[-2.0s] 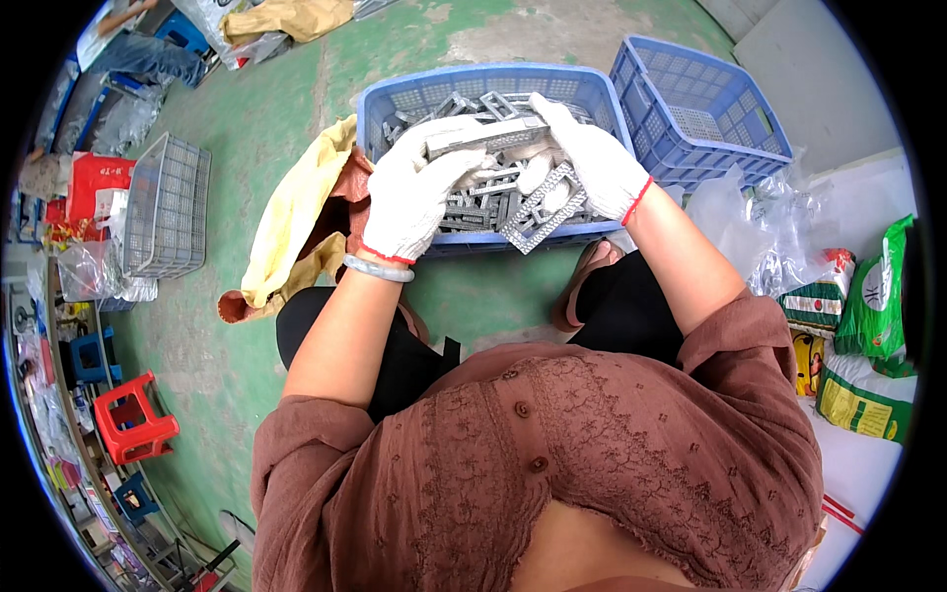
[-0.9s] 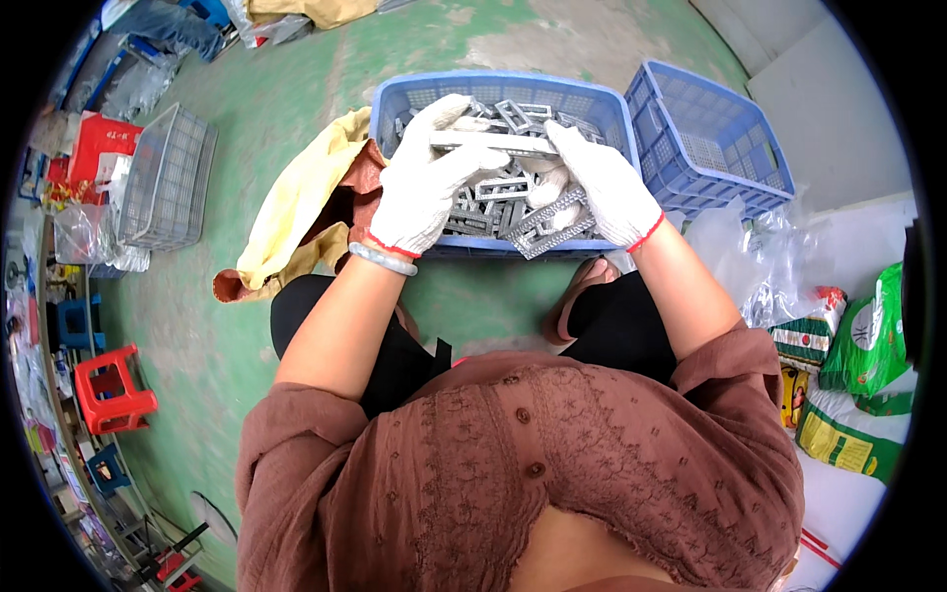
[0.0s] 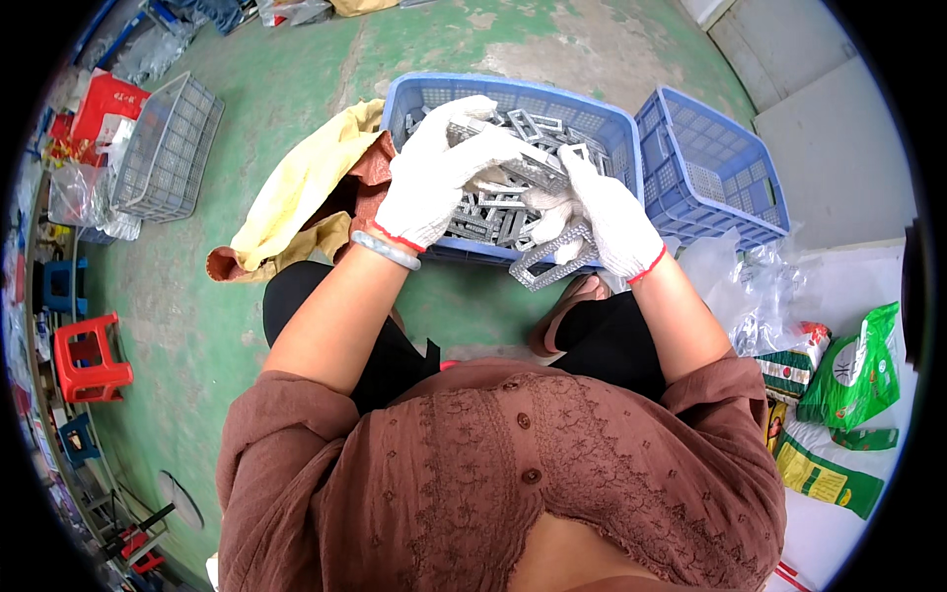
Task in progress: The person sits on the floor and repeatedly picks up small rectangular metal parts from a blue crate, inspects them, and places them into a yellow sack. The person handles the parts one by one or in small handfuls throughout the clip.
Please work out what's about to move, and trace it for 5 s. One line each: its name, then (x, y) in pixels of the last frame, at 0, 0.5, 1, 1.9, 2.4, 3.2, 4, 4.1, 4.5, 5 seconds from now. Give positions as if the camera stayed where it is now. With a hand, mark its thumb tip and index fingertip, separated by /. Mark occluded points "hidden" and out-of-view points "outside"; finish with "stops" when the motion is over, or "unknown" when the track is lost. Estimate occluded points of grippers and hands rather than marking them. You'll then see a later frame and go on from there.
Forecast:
bunch of grey rectangular metal frames: (512, 152) (510, 147) (501, 167) (559, 189) (550, 181) (538, 179) (487, 188) (483, 194) (368, 219) (286, 141)
yellow sack with orange lining: (312, 192) (312, 192) (312, 192) (312, 192) (312, 192) (312, 192) (312, 192) (312, 192) (337, 181) (290, 160)
left hand: (491, 140)/(487, 110) (497, 161)/(483, 91) (445, 132)/(461, 97) (509, 145)/(535, 159) (503, 151)/(523, 163) (457, 111)/(520, 139) (483, 177)/(483, 146) (478, 177)/(481, 154) (357, 180)/(368, 176) (269, 102)/(262, 100)
right hand: (564, 154)/(529, 175) (555, 174)/(543, 164) (564, 152)/(550, 145) (624, 118)/(593, 97) (626, 113)/(553, 148) (589, 144)/(563, 131) (498, 228)/(502, 162) (492, 234)/(492, 170) (472, 241)/(470, 193) (522, 179)/(526, 151)

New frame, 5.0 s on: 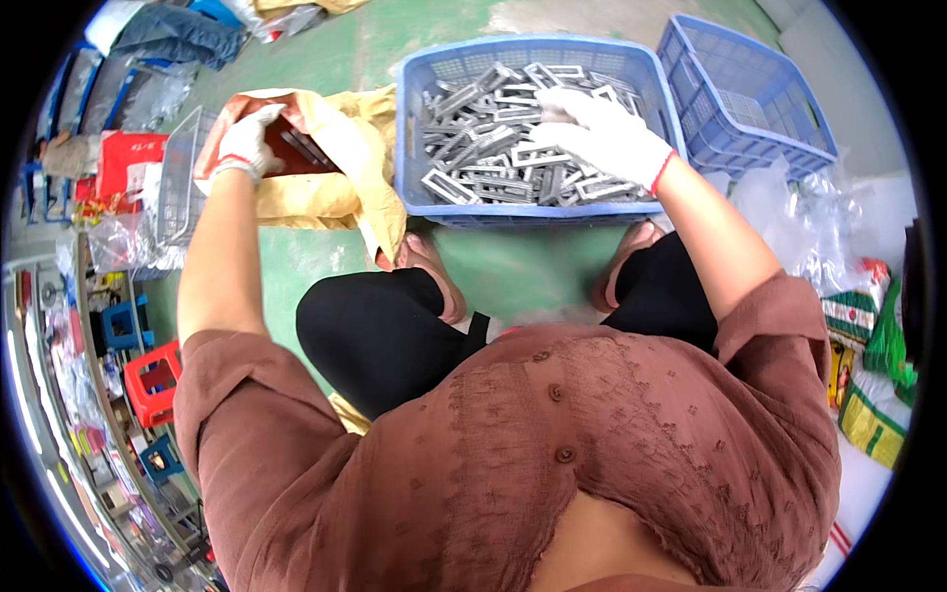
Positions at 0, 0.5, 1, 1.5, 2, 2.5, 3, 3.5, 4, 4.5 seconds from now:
yellow sack with orange lining: (314, 163) (308, 167) (322, 170) (331, 181) (320, 189) (311, 116) (334, 136) (339, 147) stops
grey rectangular metal frame: hidden hidden hidden (533, 119) (552, 99) (572, 81) (547, 86) (528, 135) (523, 141) (515, 146)
left hand: (276, 116)/(271, 115) (244, 126)/(247, 99) (330, 235)/(335, 179) (317, 210)/(311, 212) (340, 224)/(332, 210) (241, 127)/(238, 126) (316, 178)/(285, 128) (513, 160)/(508, 145) (482, 167)/(484, 133) (472, 170)/(475, 132)
right hand: (540, 134)/(541, 103) (568, 158)/(562, 137) (563, 168)/(563, 154) (566, 145)/(564, 149) (594, 139)/(582, 138) (599, 124)/(597, 126) (582, 124)/(572, 124) (571, 155)/(547, 88) (568, 154)/(544, 92) (557, 162)/(534, 96)

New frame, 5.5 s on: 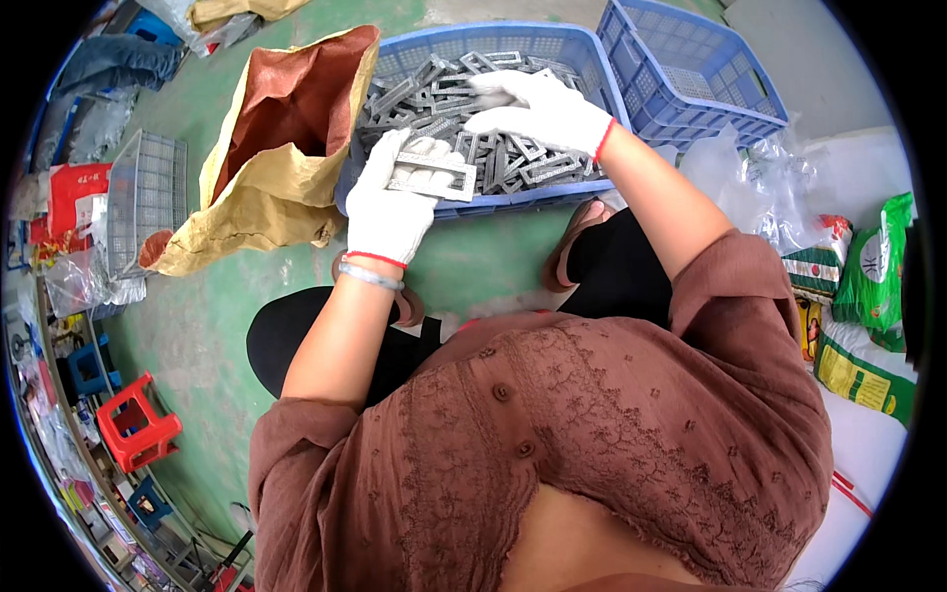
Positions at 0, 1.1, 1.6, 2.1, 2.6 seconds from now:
grey rectangular metal frame: (432, 176) (426, 201) (428, 203) (438, 203) (442, 200)
small handful of grey metal frames: hidden hidden (518, 150) (450, 134) (448, 121)
left hand: (390, 139)/(407, 129) (395, 151)/(412, 143) (409, 150)/(423, 143) (398, 136)/(426, 130) (389, 138)/(430, 120)
right hand: (486, 130)/(481, 88) (489, 188)/(503, 174) (499, 142)/(501, 143) (503, 139)/(474, 89) (511, 128)/(487, 54)

